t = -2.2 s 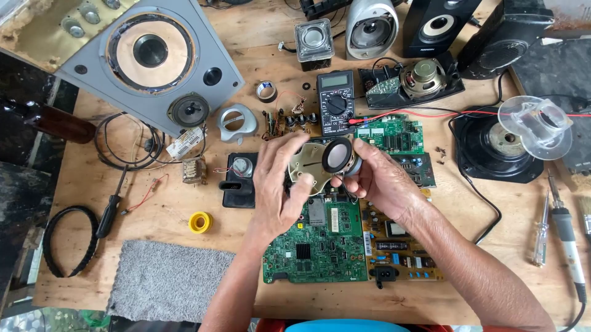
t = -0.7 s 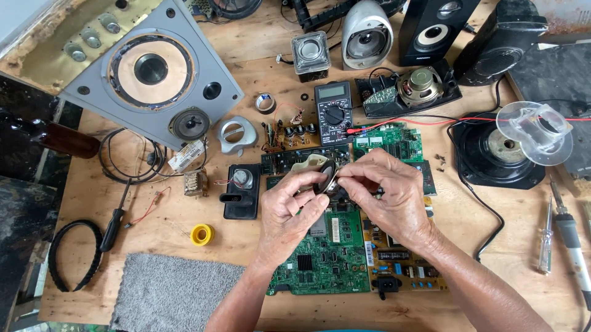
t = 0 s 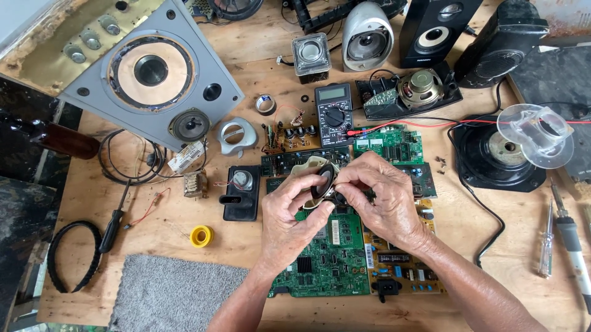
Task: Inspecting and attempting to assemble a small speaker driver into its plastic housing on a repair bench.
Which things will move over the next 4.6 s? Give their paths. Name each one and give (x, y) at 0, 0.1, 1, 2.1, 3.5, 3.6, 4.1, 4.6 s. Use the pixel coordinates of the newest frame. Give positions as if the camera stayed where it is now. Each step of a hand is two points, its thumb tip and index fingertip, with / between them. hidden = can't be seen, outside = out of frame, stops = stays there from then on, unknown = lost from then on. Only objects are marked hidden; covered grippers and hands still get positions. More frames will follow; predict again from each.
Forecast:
small round speaker driver: (326, 183) (326, 182) (324, 181) (325, 181) (312, 180) (304, 175) (305, 169) (308, 159)
left hand: (336, 205)/(328, 181) (333, 201)/(327, 180) (325, 199)/(324, 180) (326, 199)/(326, 185) (311, 190)/(301, 166) (304, 186)/(290, 162) (302, 180)/(293, 153) (306, 175)/(299, 143)
right hand: (337, 179)/(334, 181) (338, 179)/(336, 181) (339, 183)/(343, 182) (341, 185)/(345, 184) (366, 177)/(354, 178) (369, 177)/(359, 179) (357, 161)/(343, 163) (314, 178)/(312, 132)

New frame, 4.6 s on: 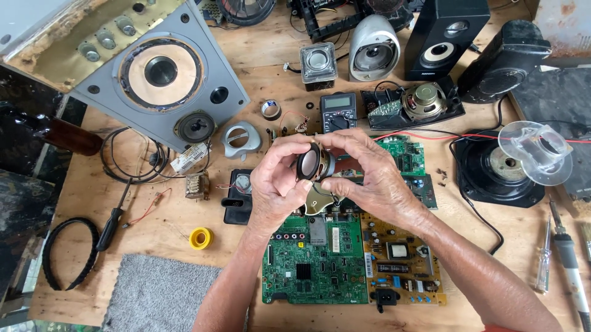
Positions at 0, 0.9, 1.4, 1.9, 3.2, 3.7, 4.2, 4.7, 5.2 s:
small round speaker driver: (315, 164) (316, 151) (310, 152) (300, 158) (276, 169) (251, 160) (259, 143) (250, 135) (240, 137)
silver and cream plastic speaker housing: (317, 192) (317, 192) (317, 192) (320, 189) (311, 183) (292, 178) (308, 163) (304, 151) (295, 151)
left hand: (313, 180)/(307, 148) (327, 171)/(312, 122) (323, 172)/(313, 125) (310, 177)/(297, 134) (280, 190)/(256, 146) (249, 178)/(225, 150) (251, 161)/(240, 132) (229, 158)/(239, 125) (218, 162)/(230, 127)
right hand: (320, 183)/(320, 138) (319, 166)/(328, 141) (340, 172)/(337, 146) (341, 169)/(330, 156) (335, 170)/(320, 157) (325, 168)/(311, 147) (342, 149)/(325, 120) (351, 138)/(329, 103) (344, 135)/(319, 105)

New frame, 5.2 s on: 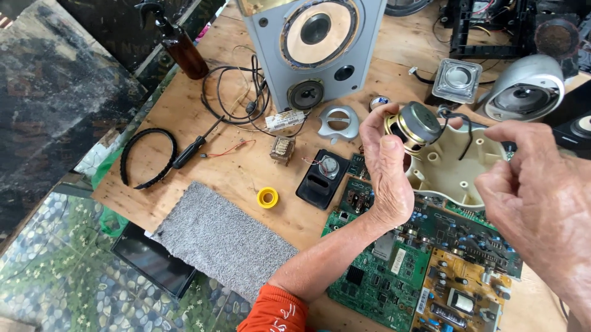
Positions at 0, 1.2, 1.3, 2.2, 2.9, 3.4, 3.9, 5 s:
small round speaker driver: (414, 126) (371, 113) (374, 114) (388, 124) (420, 147) (406, 137) (413, 135) (475, 169)
silver and cream plastic speaker housing: (453, 163) (416, 152) (418, 154) (427, 167) (465, 201) (453, 186) (465, 189) (459, 206)
left hand: (389, 143)/(393, 111) (338, 115)/(389, 112) (339, 116)/(388, 112) (355, 121)/(400, 119) (388, 144)/(424, 128) (372, 130)/(418, 133) (379, 128)/(422, 130) (470, 209)/(448, 127)
right hand: (510, 169)/(500, 128) (435, 181)/(449, 160) (442, 179)/(453, 166) (464, 261)/(461, 257) (463, 228)/(487, 183) (474, 203)/(471, 197) (498, 203)/(488, 197) (486, 192)/(474, 195)

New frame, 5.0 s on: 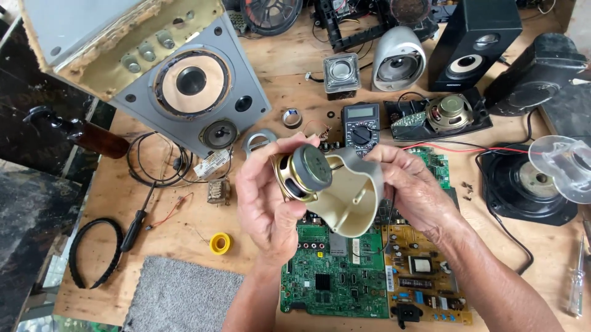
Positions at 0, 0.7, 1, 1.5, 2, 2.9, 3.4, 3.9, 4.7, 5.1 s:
small round speaker driver: (303, 172) (340, 183) (337, 183) (354, 190) (357, 187) (358, 194) hidden hidden hidden hidden
silver and cream plastic speaker housing: (347, 193) (351, 228) (346, 227) (349, 209) (361, 205) (366, 206) (366, 216) (364, 220) (350, 223) (351, 239)
left hand: (302, 211)/(275, 144) (342, 212)/(324, 152) (339, 210)/(320, 153) (361, 227)/(343, 163) (358, 214)/(351, 159) (359, 216)/(376, 164) (344, 237)/(392, 178) (358, 223)/(396, 182) (337, 242)/(435, 223) (354, 276)/(434, 234)
right hand: (377, 167)/(370, 172) (377, 183)/(326, 207) (377, 192)/(334, 220) (386, 180)/(336, 199) (396, 176)/(340, 190) (395, 185)/(347, 198) (390, 190)/(342, 214) (384, 193)/(346, 199) (383, 193)/(335, 210) (387, 194)/(337, 214)

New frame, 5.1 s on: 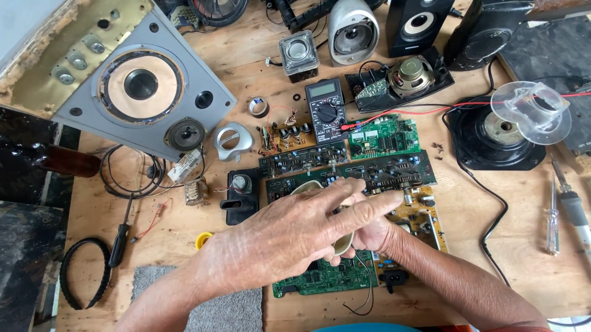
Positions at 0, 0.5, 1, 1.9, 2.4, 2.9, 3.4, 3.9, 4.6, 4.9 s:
small round speaker driver: hidden (329, 202) (329, 170) (330, 196) (335, 206) (331, 146) (328, 178) (337, 186) (338, 196) (340, 195)
silver and cream plastic speaker housing: (329, 219) (336, 205) (334, 176) (334, 200) (331, 211) (305, 145) (311, 175) (322, 181) (325, 191) (327, 190)
left hand: (329, 254)/(392, 200) (343, 255)/(352, 159) (355, 224)/(320, 144) (351, 231)/(315, 173) (357, 239)/(311, 171) (335, 188)/(276, 91) (306, 203)/(301, 144) (318, 203)/(310, 153) (315, 195)/(319, 164) (318, 193)/(321, 167)
right hand: (357, 170)/(313, 197) (356, 173)/(313, 205) (360, 156)/(324, 174) (358, 217)/(342, 166) (348, 237)/(321, 181) (330, 181)/(334, 104) (336, 207)/(322, 153) (339, 208)/(332, 162) (344, 219)/(332, 176) (345, 221)/(335, 175)

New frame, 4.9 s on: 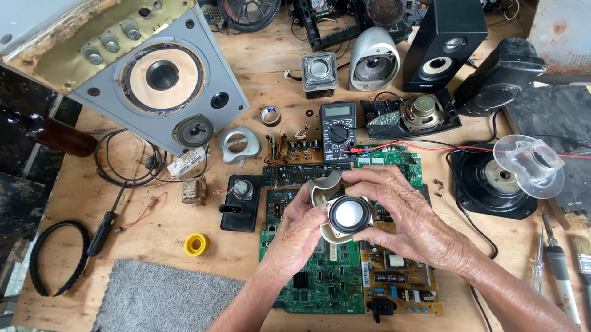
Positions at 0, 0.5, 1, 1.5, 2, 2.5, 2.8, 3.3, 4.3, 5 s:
small round speaker driver: (349, 214) (349, 214) (346, 214) (341, 217) (338, 219) (328, 209) (313, 206) (328, 223) (338, 233) (325, 233)
silver and cream plastic speaker housing: (335, 207) (336, 208) (335, 210) (333, 214) (331, 217) (329, 210) (316, 206) (327, 225) (336, 232) (326, 232)
clear plastic flanged speaker cover: (529, 166) (529, 166) (529, 166) (529, 166) (529, 166) (529, 166) (529, 166) (531, 160) (374, 184) (420, 171)
left hand: (327, 208)/(332, 183) (329, 210)/(333, 182) (327, 210)/(328, 185) (319, 217)/(328, 187) (330, 222)/(325, 189) (304, 212)/(330, 184) (287, 204)/(314, 181) (294, 222)/(331, 200) (301, 212)/(324, 208) (288, 218)/(324, 207)
right hand: (351, 240)/(348, 194) (352, 236)/(348, 193) (348, 238)/(343, 191) (343, 244)/(339, 194) (339, 244)/(335, 198) (472, 179)/(488, 140) outside (536, 158)/(534, 159) (378, 199)/(382, 187) (418, 190)/(444, 213)

